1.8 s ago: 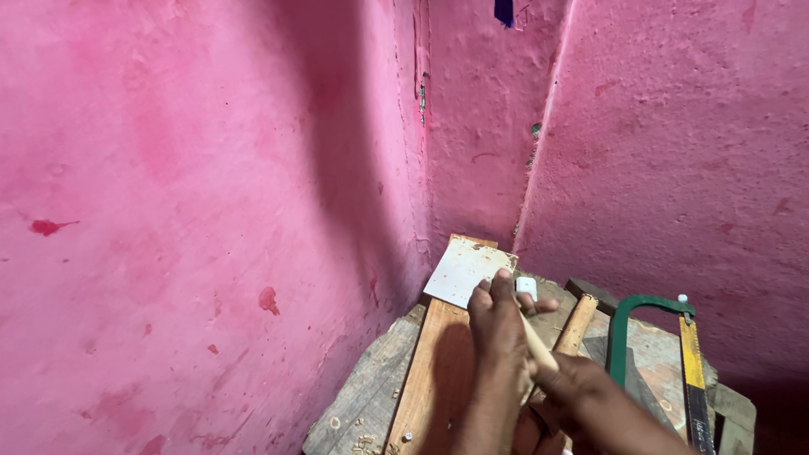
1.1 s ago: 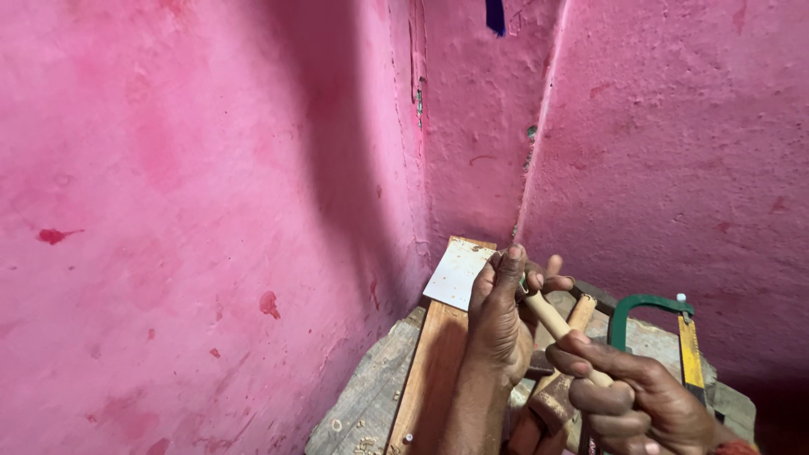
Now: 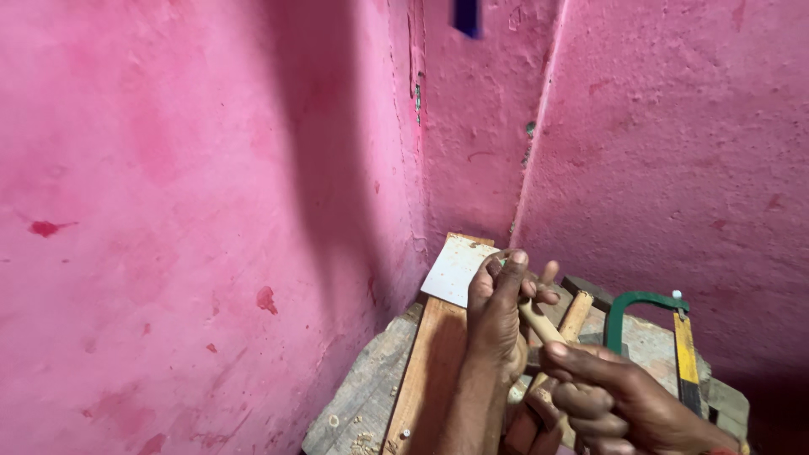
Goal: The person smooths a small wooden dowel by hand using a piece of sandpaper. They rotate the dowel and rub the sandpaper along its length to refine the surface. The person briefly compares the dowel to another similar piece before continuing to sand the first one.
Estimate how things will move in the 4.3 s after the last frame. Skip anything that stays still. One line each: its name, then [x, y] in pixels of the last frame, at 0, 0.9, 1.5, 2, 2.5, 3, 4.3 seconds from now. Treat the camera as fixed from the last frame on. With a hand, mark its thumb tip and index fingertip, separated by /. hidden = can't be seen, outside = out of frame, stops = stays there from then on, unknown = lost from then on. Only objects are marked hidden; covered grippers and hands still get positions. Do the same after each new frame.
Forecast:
pale wooden dowel: [550, 335] [540, 323] [568, 299] [554, 324] [555, 332] [552, 331] [571, 318]
small folded piece of sandpaper: [516, 281] [500, 294] [538, 278] [521, 287] [523, 295] [517, 294] [533, 273]
left hand: [524, 252]/[522, 258] [487, 264]/[531, 256] [534, 266]/[550, 251] [524, 263]/[529, 271] [531, 274]/[538, 282] [526, 272]/[531, 282] [526, 260]/[541, 260]
right hand: [556, 343]/[562, 372] [546, 337]/[546, 368] [579, 304]/[565, 337] [549, 327]/[539, 347] [549, 338]/[567, 358] [552, 329]/[564, 366] [597, 317]/[606, 359]

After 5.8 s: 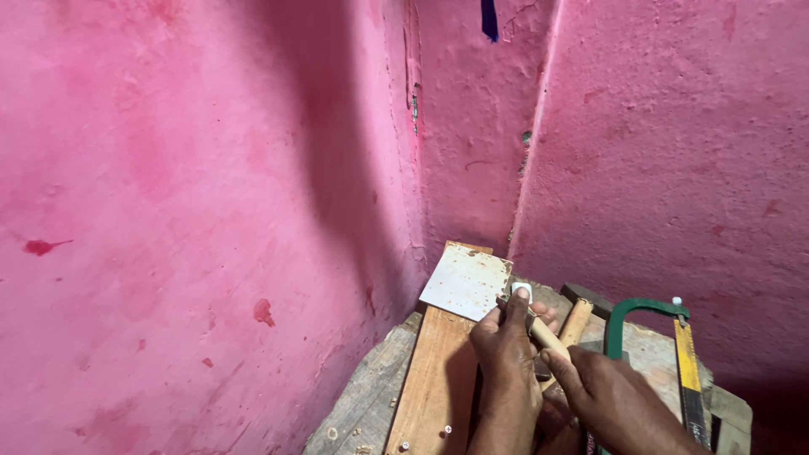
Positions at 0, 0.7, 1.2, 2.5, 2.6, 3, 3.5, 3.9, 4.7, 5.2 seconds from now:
pale wooden dowel: [551, 343] [570, 319] [568, 326] [549, 321] [551, 328] [556, 325] [571, 331] [549, 340] [567, 332] [548, 319]
small folded piece of sandpaper: [516, 311] [532, 277] [527, 280] [517, 280] [514, 297] [522, 278] [535, 285] [515, 303] [536, 285] [520, 286]
left hand: [523, 287]/[529, 294] [521, 262]/[551, 262] [539, 283]/[553, 271] [523, 267]/[532, 268] [515, 280]/[526, 285] [518, 268]/[531, 267] [531, 278]/[543, 274] [525, 293]/[533, 304] [529, 272]/[546, 271] [527, 269]/[536, 268]
right hand: [552, 349]/[571, 378] [593, 308]/[565, 343] [593, 319]/[577, 355] [557, 334]/[561, 368] [557, 336]/[568, 367] [580, 321]/[589, 361] [592, 314]/[603, 364] [537, 340]/[554, 374] [568, 320]/[581, 365] [568, 322]/[586, 365]

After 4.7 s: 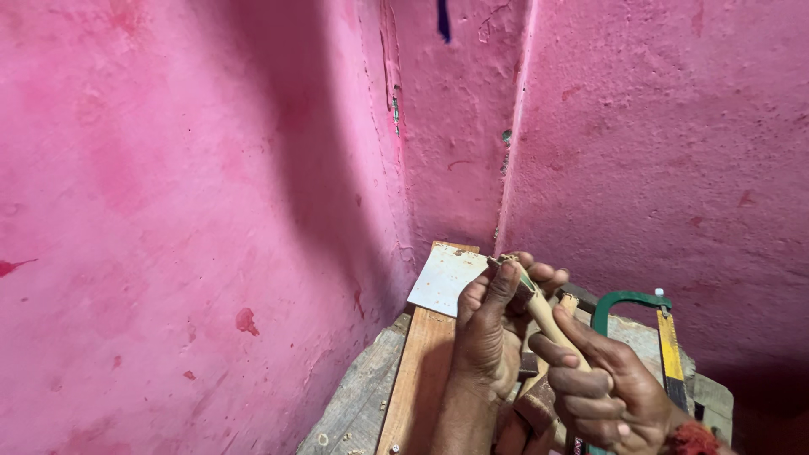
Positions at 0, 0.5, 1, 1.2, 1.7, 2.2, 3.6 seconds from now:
pale wooden dowel: [550, 325] [531, 312] [525, 331] [551, 325] [520, 325] [528, 332] [544, 312]
small folded piece of sandpaper: [516, 279] [501, 281] [492, 297] [514, 280] [487, 291] [484, 296] [511, 272]
left hand: [509, 266]/[526, 265] [507, 264]/[516, 262] [501, 281]/[508, 291] [508, 270]/[524, 268] [497, 276]/[507, 286] [494, 282]/[504, 296] [513, 269]/[526, 254]
right hand: [550, 313]/[564, 356] [550, 314]/[568, 356] [521, 335]/[545, 383] [555, 314]/[570, 358] [526, 334]/[549, 373] [527, 342]/[537, 360] [564, 310]/[542, 336]

